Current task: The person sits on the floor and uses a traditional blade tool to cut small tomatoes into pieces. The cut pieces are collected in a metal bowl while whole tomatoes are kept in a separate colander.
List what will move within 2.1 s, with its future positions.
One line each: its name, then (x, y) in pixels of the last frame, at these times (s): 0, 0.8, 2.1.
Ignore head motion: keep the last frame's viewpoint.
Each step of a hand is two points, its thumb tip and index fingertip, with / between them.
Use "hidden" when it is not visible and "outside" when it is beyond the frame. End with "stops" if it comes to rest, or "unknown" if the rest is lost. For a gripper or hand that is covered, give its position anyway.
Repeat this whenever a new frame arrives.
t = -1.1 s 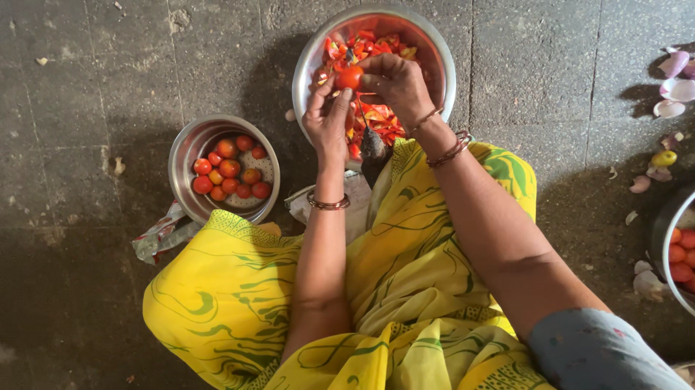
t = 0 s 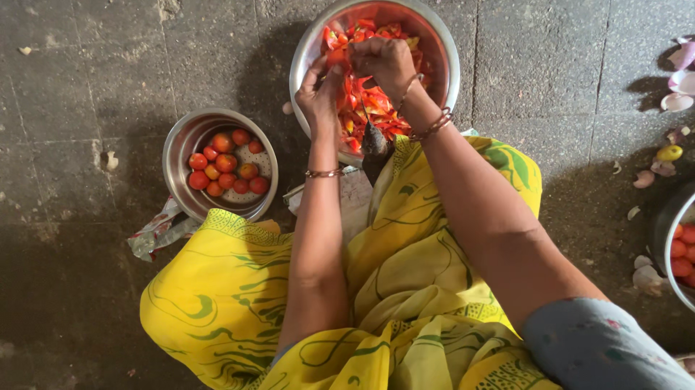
small red tomato: (339, 58) (350, 69) (348, 70)
right hand: (357, 58)/(353, 48) (366, 67)/(362, 58) (359, 74)/(357, 57)

